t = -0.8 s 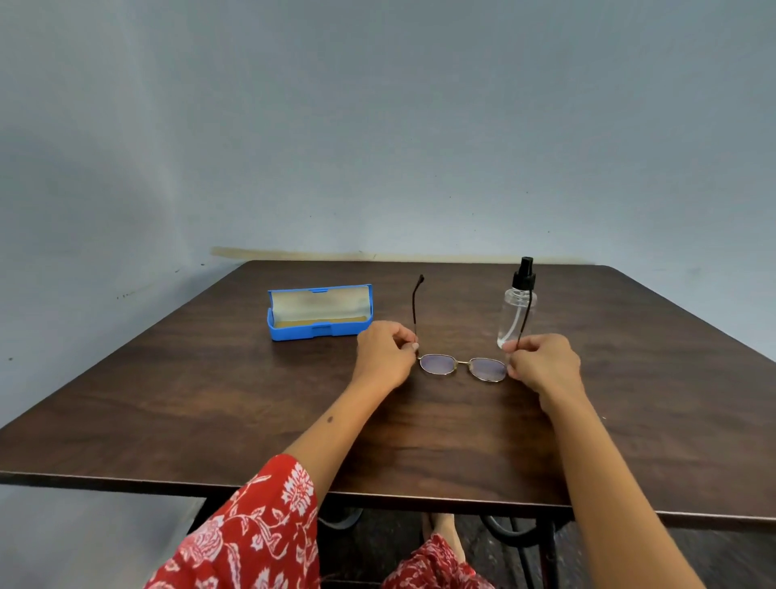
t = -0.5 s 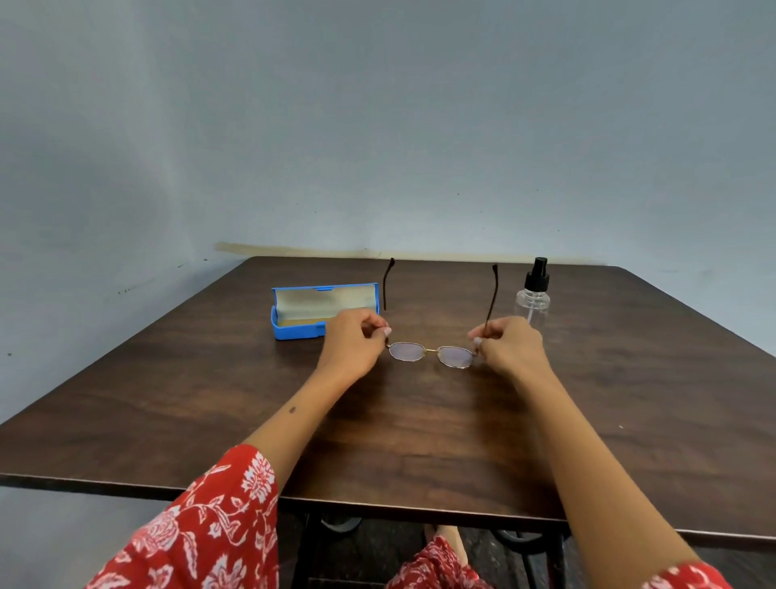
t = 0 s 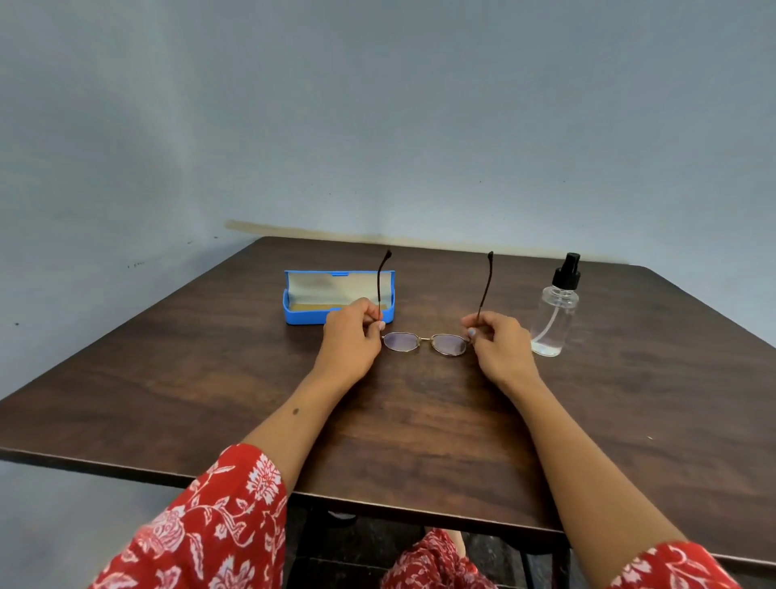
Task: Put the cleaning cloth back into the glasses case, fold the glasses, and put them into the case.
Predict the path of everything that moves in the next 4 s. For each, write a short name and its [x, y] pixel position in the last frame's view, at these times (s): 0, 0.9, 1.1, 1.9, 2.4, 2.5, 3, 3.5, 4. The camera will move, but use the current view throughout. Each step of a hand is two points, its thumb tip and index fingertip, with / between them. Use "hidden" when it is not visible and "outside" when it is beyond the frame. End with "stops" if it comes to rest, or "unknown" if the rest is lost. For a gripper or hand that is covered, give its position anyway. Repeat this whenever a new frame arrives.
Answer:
thin metal-framed glasses: [426, 340] [424, 342] [423, 343] [423, 341] [424, 339] [423, 337] [419, 326] [415, 323] [405, 317]
left hand: [377, 322]/[382, 322] [374, 330]/[391, 331] [375, 331]/[395, 326] [377, 317]/[360, 293] [378, 325]/[381, 317] [377, 322]/[380, 315] [372, 304]/[368, 312] [365, 318]/[370, 315] [361, 313]/[358, 309]
right hand: [476, 332]/[461, 325] [471, 336]/[459, 326] [472, 331]/[458, 325] [470, 337]/[449, 330] [474, 335]/[457, 328] [468, 332]/[459, 326] [466, 334]/[464, 326] [458, 343]/[454, 331] [451, 322]/[449, 324]

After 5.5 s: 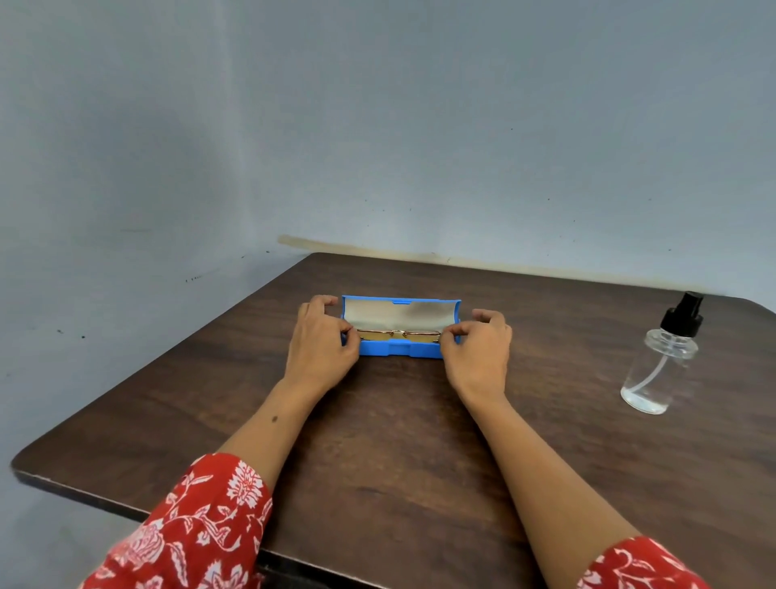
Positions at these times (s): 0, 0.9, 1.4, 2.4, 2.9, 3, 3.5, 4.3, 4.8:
thin metal-framed glasses: [400, 334] [414, 338] [488, 345] hidden hidden hidden hidden hidden hidden
blue glasses case: [400, 329] [417, 332] [495, 339] stops
clear spray bottle with black nozzle: [662, 359] [662, 359] [662, 359] [662, 359] [662, 359] [662, 359] [662, 359] [662, 359] [623, 340]
left hand: [350, 325]/[351, 330] [361, 275]/[366, 302] [440, 277]/[432, 296] [445, 312]/[443, 303] [460, 318]/[445, 307] [460, 320]/[445, 307] [460, 327]/[445, 311] [461, 317]/[435, 303] [464, 324]/[434, 304]
right hand: [451, 328]/[446, 328] [461, 291]/[477, 294] [545, 301]/[554, 308] [546, 325]/[546, 315] [528, 323]/[544, 318] [526, 325]/[545, 318] [520, 334]/[544, 322] [620, 328]/[752, 313] [596, 339]/[643, 323]

